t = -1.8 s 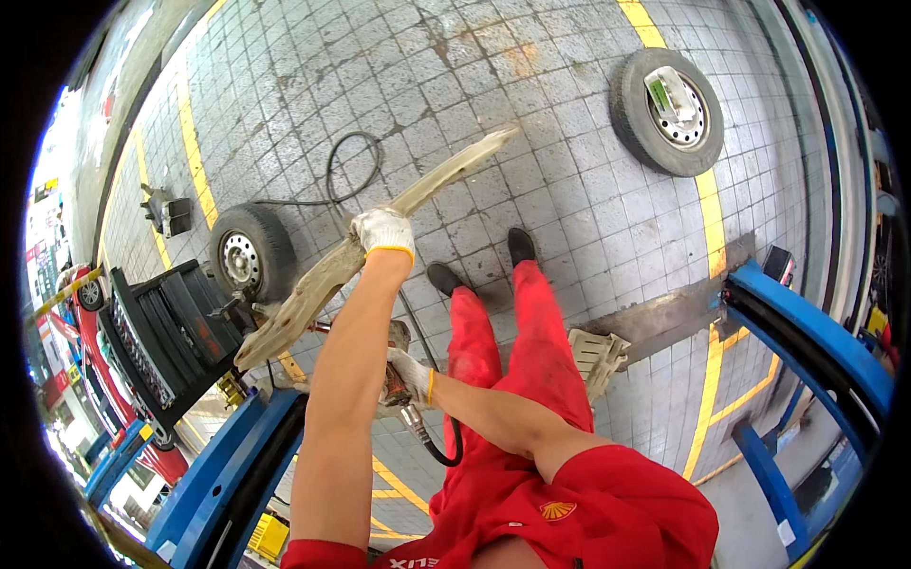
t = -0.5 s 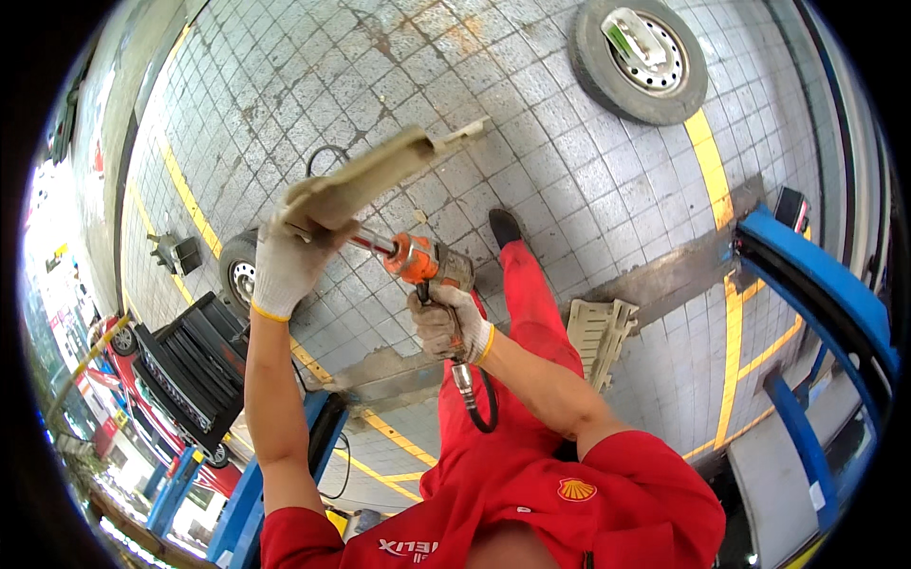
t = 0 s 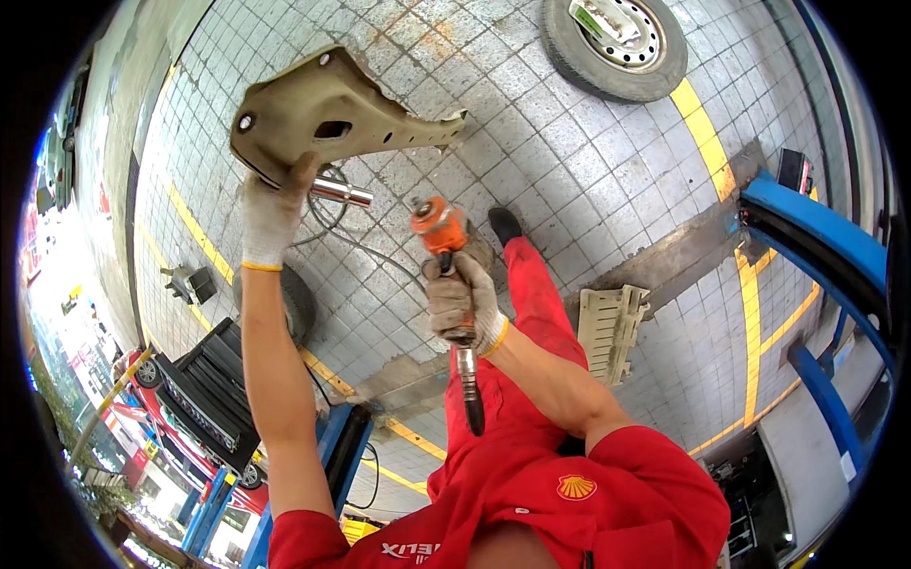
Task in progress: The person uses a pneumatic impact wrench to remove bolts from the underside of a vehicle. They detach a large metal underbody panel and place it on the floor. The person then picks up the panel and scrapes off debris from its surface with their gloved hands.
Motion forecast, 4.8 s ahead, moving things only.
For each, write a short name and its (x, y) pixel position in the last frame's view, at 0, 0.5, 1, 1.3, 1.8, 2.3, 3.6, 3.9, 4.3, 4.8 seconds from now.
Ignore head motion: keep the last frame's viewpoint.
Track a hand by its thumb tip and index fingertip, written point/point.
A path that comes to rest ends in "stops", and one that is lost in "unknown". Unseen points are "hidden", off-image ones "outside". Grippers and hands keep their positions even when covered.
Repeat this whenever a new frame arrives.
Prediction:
long metal underbody panel: (335, 117) (337, 100) (353, 81) (347, 93) (340, 103) (293, 91) (358, 138) (373, 98) (367, 139) (383, 190)
orange pneumatic impact wrench: (446, 239) (503, 194) (456, 190) (458, 196) (461, 207) stops
chrome socket: (342, 192) (344, 180) (361, 162) (364, 177) (340, 180) (440, 118) hidden (542, 79) hidden hidden
black air hose: (382, 259) (378, 257) (374, 279) (344, 354) stops
left hand: (313, 161)/(298, 156) (314, 135)/(305, 136) (335, 117)/(320, 119) (336, 135)/(320, 136) (318, 147)/(317, 143) (268, 124)/(288, 141) (335, 192)/(312, 200) (384, 130)/(403, 164) (399, 156)/(422, 180) (423, 205)/(433, 214)
right hand: (458, 251)/(438, 268) (491, 194)/(494, 212) (405, 222)/(405, 235) (394, 141)/(369, 164) (341, 188)/(352, 205) (442, 123)/(439, 142) (608, 24)/(613, 37) (532, 70)/(517, 75) (476, 228)/(456, 186) (382, 139)/(354, 110)

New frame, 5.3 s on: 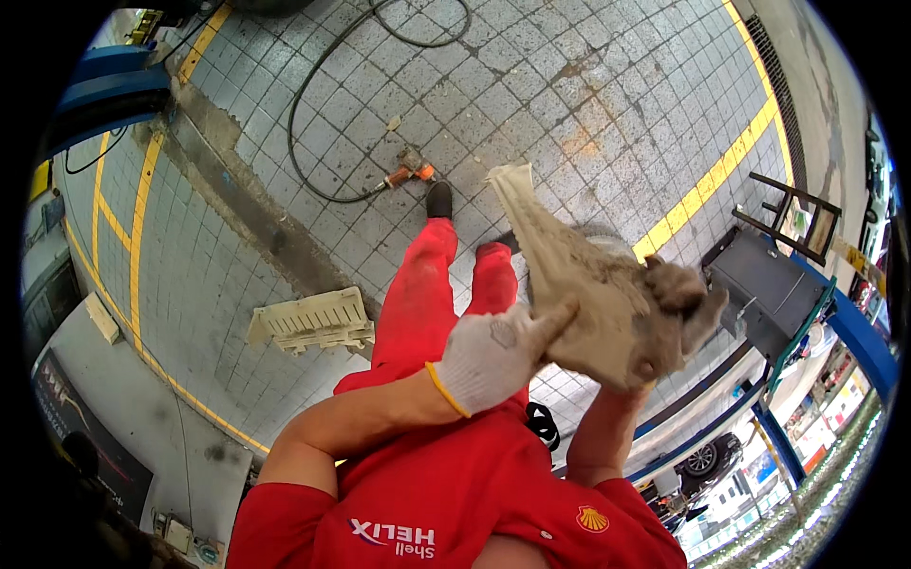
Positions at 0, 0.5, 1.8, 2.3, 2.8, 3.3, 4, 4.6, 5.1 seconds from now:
long metal underbody panel: (591, 292) (573, 258) (644, 234) (636, 214) (629, 198) (598, 186) (580, 189) (584, 161) (569, 156)
left hand: (543, 345)/(567, 292) (539, 288)/(558, 263) (596, 264)/(605, 250) (595, 249)/(609, 216) (569, 215)/(577, 190) (553, 203)/(560, 183) (589, 189)/(568, 183) (594, 145)/(570, 133) (572, 188)/(537, 144)
right hand: (717, 294)/(669, 295) (667, 261)/(640, 265) (736, 244)/(715, 213) (737, 220)/(705, 192) (716, 173)/(681, 168) (692, 169)/(659, 165) (599, 239)/(585, 238) (611, 222)/(593, 219) (563, 173)/(540, 171)

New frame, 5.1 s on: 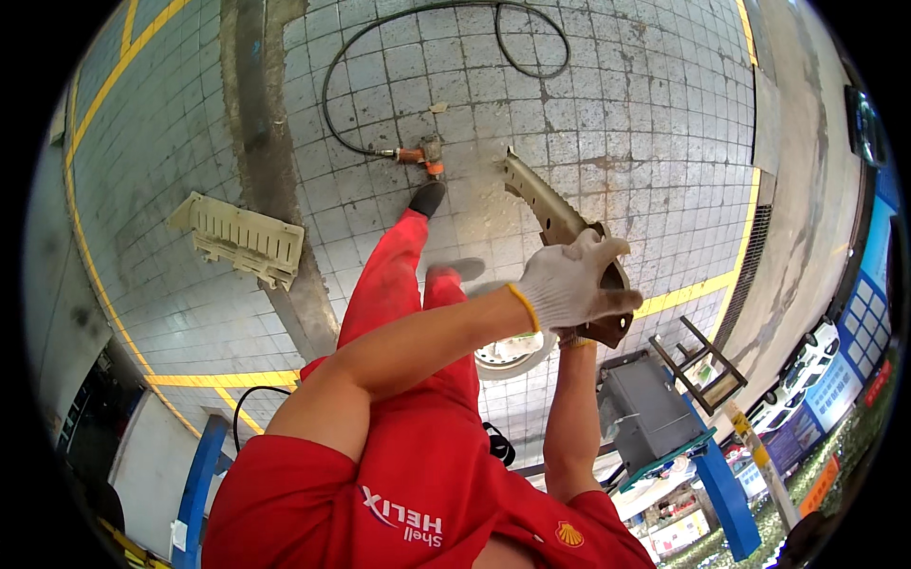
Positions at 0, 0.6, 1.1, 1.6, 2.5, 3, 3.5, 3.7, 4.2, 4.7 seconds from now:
long metal underbody panel: (567, 235) (553, 210) (555, 156) (475, 88) (475, 88) (483, 91) (491, 97) (492, 102) (525, 129) (517, 131)
left hand: (634, 301)/(617, 250) (577, 232)/(567, 176) (364, 216)/(353, 209) (349, 261)/(342, 259) (400, 238)/(400, 235) (437, 190)/(437, 192) (442, 188)/(442, 186) (444, 187)/(444, 188) (449, 182)/(450, 184) (454, 183)/(454, 185)
right hand: (592, 265)/(573, 251) (562, 210)/(549, 202) (582, 183)/(570, 191) (563, 269)/(557, 271) (504, 228)/(529, 221) (482, 120)/(507, 105) (477, 110)/(506, 89) (485, 119)/(504, 98) (514, 120)/(525, 121) (509, 134)/(526, 132)

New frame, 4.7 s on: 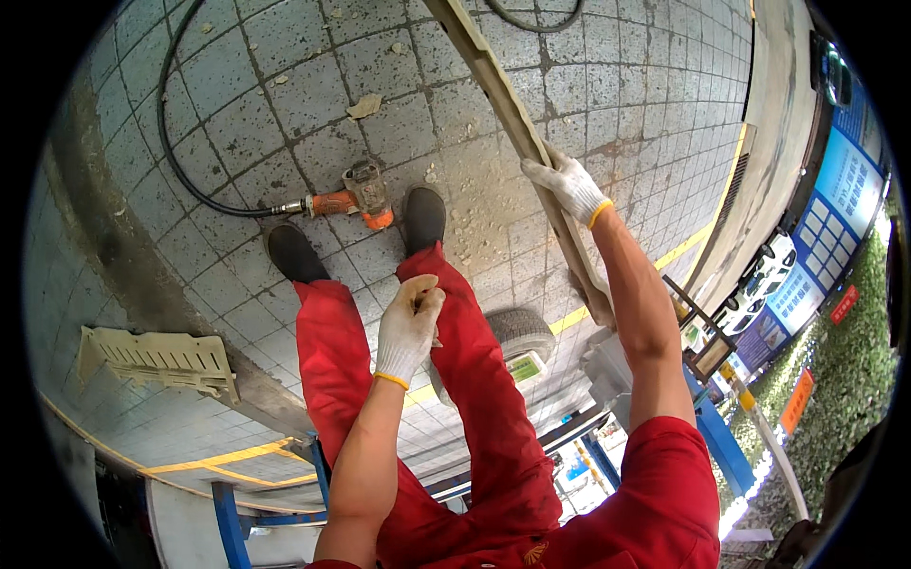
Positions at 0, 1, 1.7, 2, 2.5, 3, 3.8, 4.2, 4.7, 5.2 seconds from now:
long metal underbody panel: (530, 149) (544, 159) (514, 141) (507, 143) (501, 125) (496, 125) (506, 171) (499, 173) (491, 177) (480, 153)
left hand: (440, 292)/(436, 283) (434, 286)/(431, 277) (429, 280)/(426, 272) (428, 284)/(424, 276) (423, 284)/(421, 275) (412, 305)/(410, 293) (432, 324)/(427, 306) stops
right hand: (525, 167)/(538, 143) (542, 184)/(560, 154) (512, 177)/(533, 136) (525, 189)/(524, 147) (517, 176)/(530, 130) (512, 186)/(530, 138) (493, 186)/(506, 157) (488, 197)/(508, 157) (479, 201)/(496, 162) (485, 196)/(487, 173)

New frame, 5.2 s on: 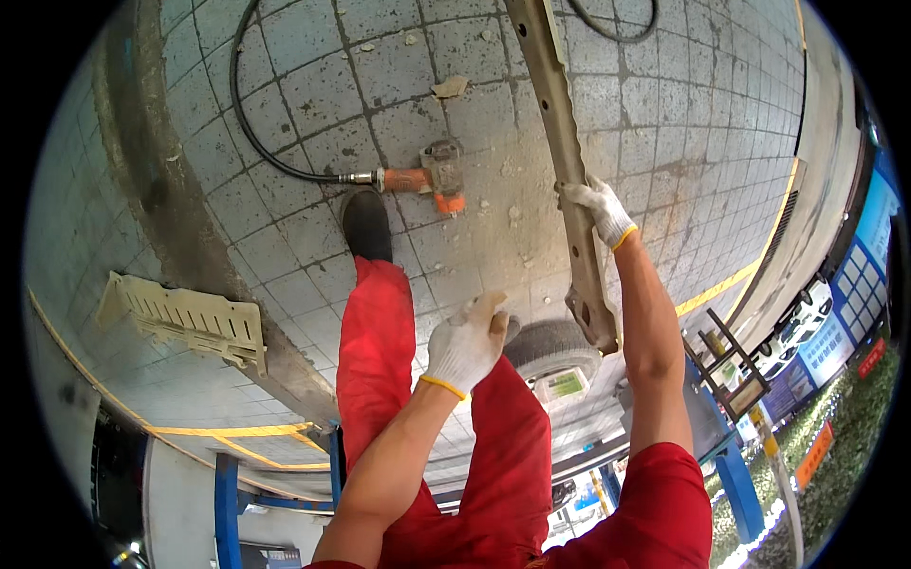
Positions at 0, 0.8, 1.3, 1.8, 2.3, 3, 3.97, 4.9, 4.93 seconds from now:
long metal underbody panel: (564, 149) (557, 160) (553, 169) (573, 235) (563, 256) (564, 185) (562, 184) (559, 194) (563, 194)
left hand: (502, 318)/(499, 299) (506, 315)/(503, 300) (507, 317)/(503, 301) (519, 324)/(510, 305) (544, 351)/(530, 353) (567, 349)/(562, 340) (567, 356)/(541, 351) (590, 380)/(561, 372) (592, 383)/(563, 377)
right hand: (568, 190)/(567, 171) (558, 229)/(563, 204) (575, 208)/(546, 213) (592, 191)/(540, 211) (584, 193)/(531, 204) (557, 251)/(576, 204) (591, 238)/(576, 233) (562, 256)/(559, 236) (566, 261)/(565, 237)

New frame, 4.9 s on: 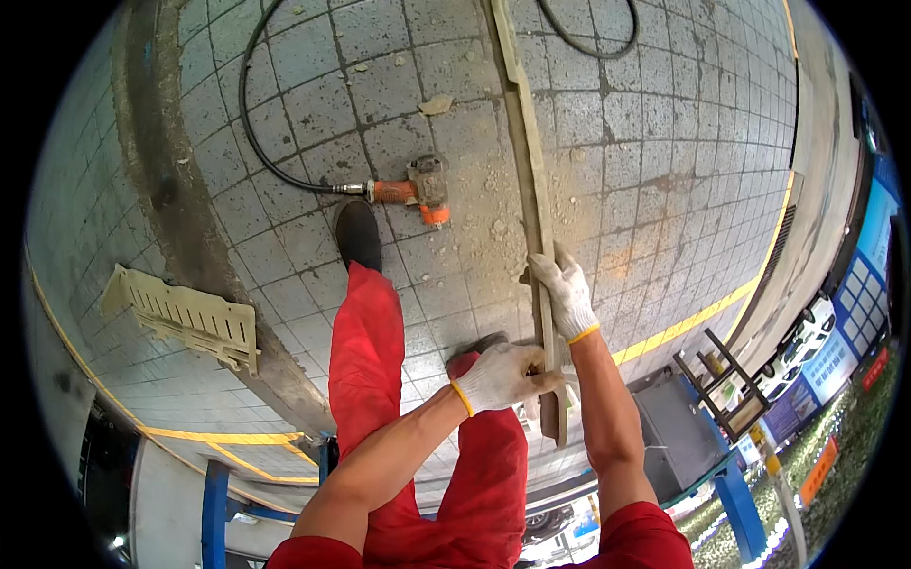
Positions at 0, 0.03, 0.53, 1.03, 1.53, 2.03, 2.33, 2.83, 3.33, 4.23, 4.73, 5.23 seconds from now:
long metal underbody panel: (532, 199) (536, 199) (535, 201) (542, 186) (561, 179) (560, 181) (557, 197) (567, 206) (534, 226) (67, 252) hidden hidden
chrome socket: hidden hidden hidden hidden hidden hidden hidden hidden hidden (148, 343) (335, 449) hidden
left hand: (562, 381)/(535, 376) (564, 385)/(537, 381) (555, 354)/(542, 349) (511, 313)/(496, 301) (514, 327)/(498, 316) (518, 329)/(501, 317) (516, 331)/(503, 322) (520, 332)/(505, 324) (538, 383)/(526, 336) (125, 328)/(131, 314) (299, 386)/(313, 383) (386, 379)/(392, 389)
right hand: (534, 258)/(536, 242) (537, 262)/(542, 243) (520, 242)/(555, 228) (525, 240)/(576, 202) (535, 235)/(572, 205) (534, 240)/(581, 207) (544, 246)/(582, 217) (553, 241)/(547, 221) (556, 240)/(522, 239) (90, 312)/(123, 244) (553, 395)/(554, 388) (602, 493)/(591, 484)

